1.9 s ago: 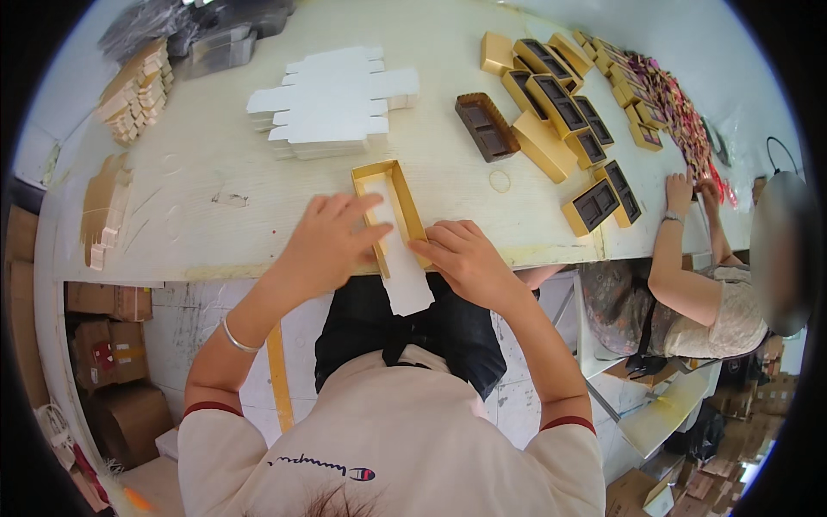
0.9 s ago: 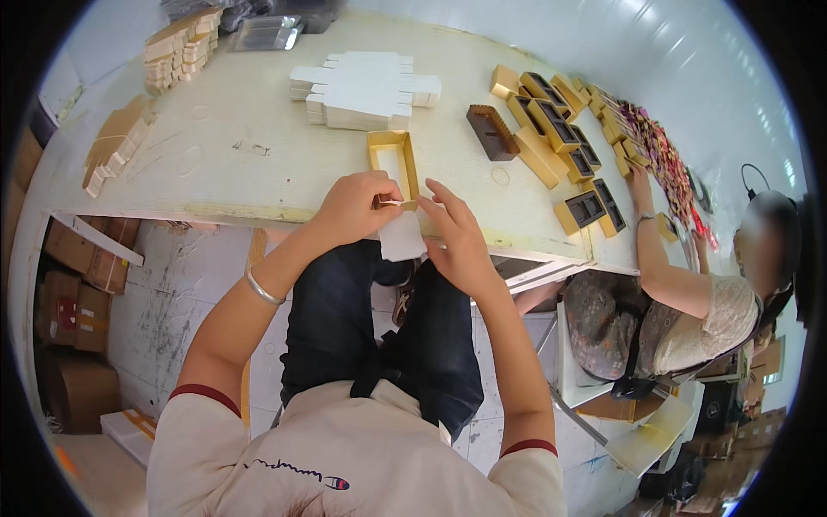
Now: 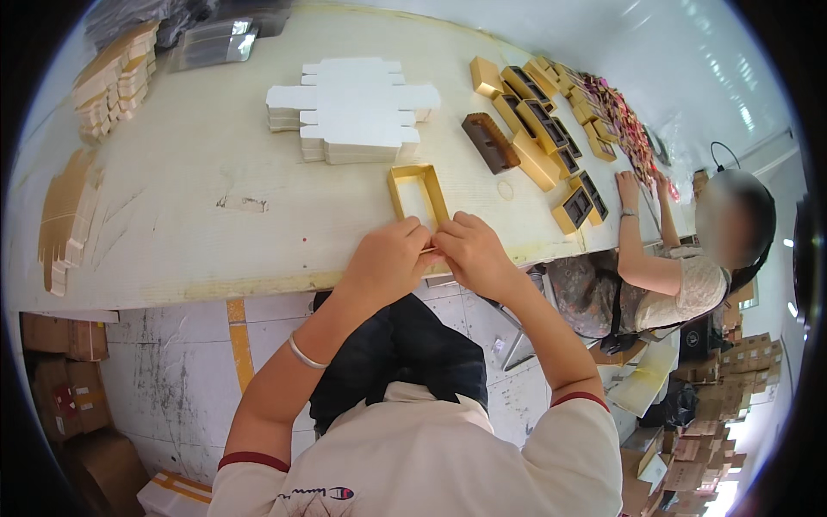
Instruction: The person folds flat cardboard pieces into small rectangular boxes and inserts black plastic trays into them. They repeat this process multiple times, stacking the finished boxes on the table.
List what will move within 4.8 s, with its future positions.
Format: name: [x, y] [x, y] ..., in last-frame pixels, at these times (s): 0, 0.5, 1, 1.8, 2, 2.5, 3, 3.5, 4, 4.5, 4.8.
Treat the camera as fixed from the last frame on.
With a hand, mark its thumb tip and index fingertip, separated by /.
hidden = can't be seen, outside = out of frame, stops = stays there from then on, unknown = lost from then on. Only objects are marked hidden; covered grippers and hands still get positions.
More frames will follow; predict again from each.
gold cardboard box: [420, 207] [422, 222] [429, 207] [435, 222] [425, 232] [421, 240] [416, 223] [413, 220] [423, 214] [545, 125] [542, 125]
black plastic tray: [491, 142] [491, 142] [481, 141] [431, 205] [426, 217] [424, 227] [415, 214] [411, 211] [423, 205] [549, 122] [546, 122]
left hand: [435, 255]/[419, 249] [427, 277]/[431, 236] [479, 234]/[469, 183] [408, 243]/[414, 181] [404, 249]/[416, 184] [400, 253]/[418, 190] [392, 249]/[416, 189] [393, 248]/[412, 190] [441, 264]/[433, 185] unknown
right hand: [443, 257]/[437, 248] [496, 207]/[478, 197] [509, 164]/[508, 165] [460, 193]/[457, 190] [476, 223]/[460, 201] [468, 256]/[451, 211] [455, 236]/[436, 214] [451, 246]/[433, 200] [461, 227]/[452, 194] [546, 110]/[552, 82] [417, 174]/[412, 140]

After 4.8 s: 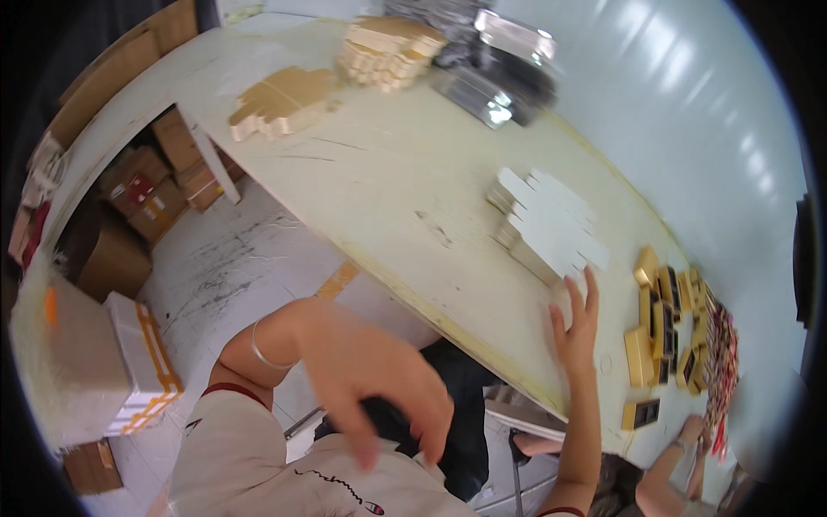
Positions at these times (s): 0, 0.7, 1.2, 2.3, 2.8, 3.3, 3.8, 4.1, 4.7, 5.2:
stack of black plastic trays: hidden [423, 1] [423, 1] outside [396, 125] [357, 199] [436, 281] [445, 258] [464, 237] [434, 324]
clear plastic bag: hidden [423, 1] [423, 1] outside [396, 127] [357, 219] [419, 285] [411, 262] [430, 255] [423, 290]
left hand: [368, 467]/[420, 457] [399, 258]/[405, 216] [379, 268]/[389, 234] outside [454, 154]/[478, 151] [346, 148]/[339, 148] [377, 197]/[375, 209] [350, 136]/[353, 147] [354, 145]/[351, 145] [364, 182]/[368, 188]
right hand: [555, 307]/[569, 279] [527, 323]/[535, 298] [492, 347]/[496, 331] [489, 124]/[474, 139] [509, 174]/[477, 181] [441, 231]/[468, 218] [434, 262]/[450, 232] [451, 265]/[463, 236] [342, 182]/[361, 174] [516, 382]/[500, 392]

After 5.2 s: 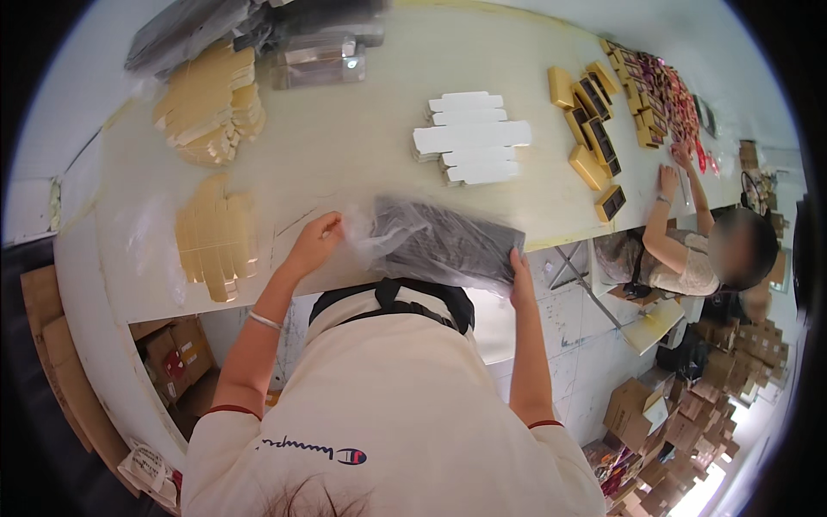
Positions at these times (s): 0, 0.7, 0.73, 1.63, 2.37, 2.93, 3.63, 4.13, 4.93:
stack of black plastic trays: [446, 243] [369, 190] [369, 186] [364, 138] [325, 161] [361, 143] [325, 226] [456, 58] [526, 66]
clear plastic bag: [429, 242] [406, 156] [404, 159] outside [242, 259] [95, 244] [95, 244] [95, 244] hidden
left hand: [341, 229]/[342, 224] [271, 229]/[298, 222] [272, 228]/[299, 222] [302, 185]/[309, 186] [177, 273]/[174, 268] [196, 211]/[175, 207] [303, 224]/[290, 217] [459, 71]/[442, 7] [543, 72]/[544, 39]
right hand: [518, 247]/[512, 247] [417, 48]/[415, 75] [407, 26]/[407, 54] unknown

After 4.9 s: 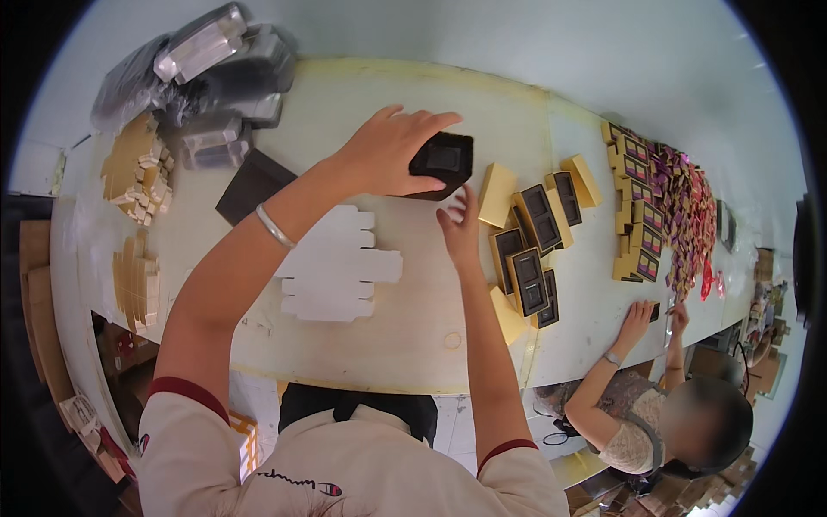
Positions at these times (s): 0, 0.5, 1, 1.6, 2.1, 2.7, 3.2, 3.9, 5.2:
stack of black plastic trays: [437, 165] [461, 217] [465, 225] stops
white and gold cardboard box blank: [329, 262] [329, 262] [329, 262] [329, 262] [337, 259] [367, 359] [361, 359] [360, 363] [359, 370]
left hand: [433, 186]/[451, 131] [474, 232]/[469, 185] [278, 432]/[313, 388] [350, 486]/[365, 466] [308, 282]/[310, 267] [361, 371]/[360, 369] [361, 383]/[359, 373] [362, 377]/[355, 365] [354, 387]/[349, 381]
right hand: [437, 212]/[462, 185] [453, 237]/[473, 204] [472, 289]/[510, 268] [353, 282]/[343, 268] [347, 292]/[341, 286] [389, 369]/[389, 365] [384, 385]/[383, 377] [380, 377]/[376, 368] [380, 387]/[376, 381]

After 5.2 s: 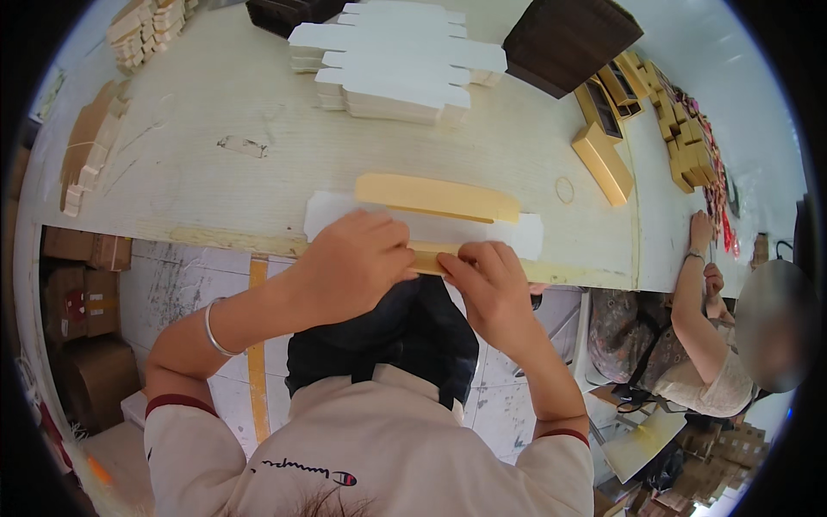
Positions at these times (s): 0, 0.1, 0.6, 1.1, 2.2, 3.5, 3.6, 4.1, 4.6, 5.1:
white and gold cardboard box blank: [425, 225] [425, 222] [417, 222] [431, 226] [409, 199] [429, 200] [425, 194] [429, 177] [434, 158] [441, 226]
white folding chair: hidden hidden hidden hidden [434, 432] [335, 423] stops
small purple square packet: hidden hidden hidden hidden hidden [424, 348] [424, 348] [354, 285] [418, 295] [588, 315]
left hand: [404, 282]/[397, 264] [402, 262]/[396, 249] [371, 196]/[407, 170] [382, 283]/[401, 262] [375, 261]/[371, 253] [399, 247]/[393, 232] [394, 239]/[391, 225] [351, 215]/[371, 181] [371, 248]/[373, 231] [395, 286]/[389, 270]
right hand: [450, 282]/[448, 264] [452, 260]/[452, 248] [470, 252]/[462, 246] [421, 275]/[425, 269] [450, 367]/[454, 368] [421, 403]/[428, 412] [421, 405]/[435, 415] [330, 278]/[348, 274] [346, 263]/[344, 265] [606, 312]/[595, 308]

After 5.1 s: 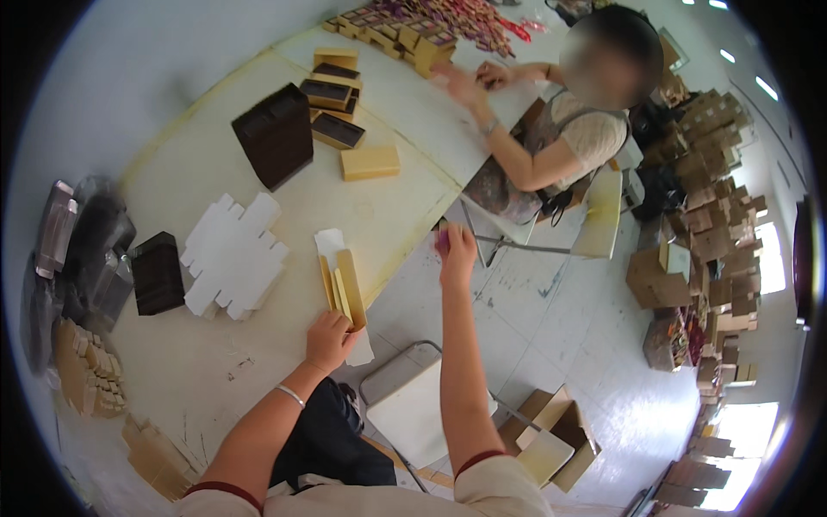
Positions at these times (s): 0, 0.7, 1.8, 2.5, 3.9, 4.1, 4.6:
white and gold cardboard box blank: [341, 292] [339, 312] [337, 301] [335, 278] [343, 261] [341, 260] [330, 262]
small purple square packet: [442, 240] [385, 104] hidden hidden hidden hidden hidden
left hand: [356, 331]/[347, 330] [358, 352]/[352, 347] [359, 340]/[353, 338] [360, 297]/[345, 302] [362, 282]/[356, 279] [363, 288]/[355, 285] [362, 289]/[361, 283]
right hand: [452, 225]/[446, 228] [401, 285]/[403, 280] [424, 322]/[425, 325] [374, 284]/[369, 272] [373, 265]/[366, 263] [375, 267]/[365, 270] [379, 273]/[363, 273]

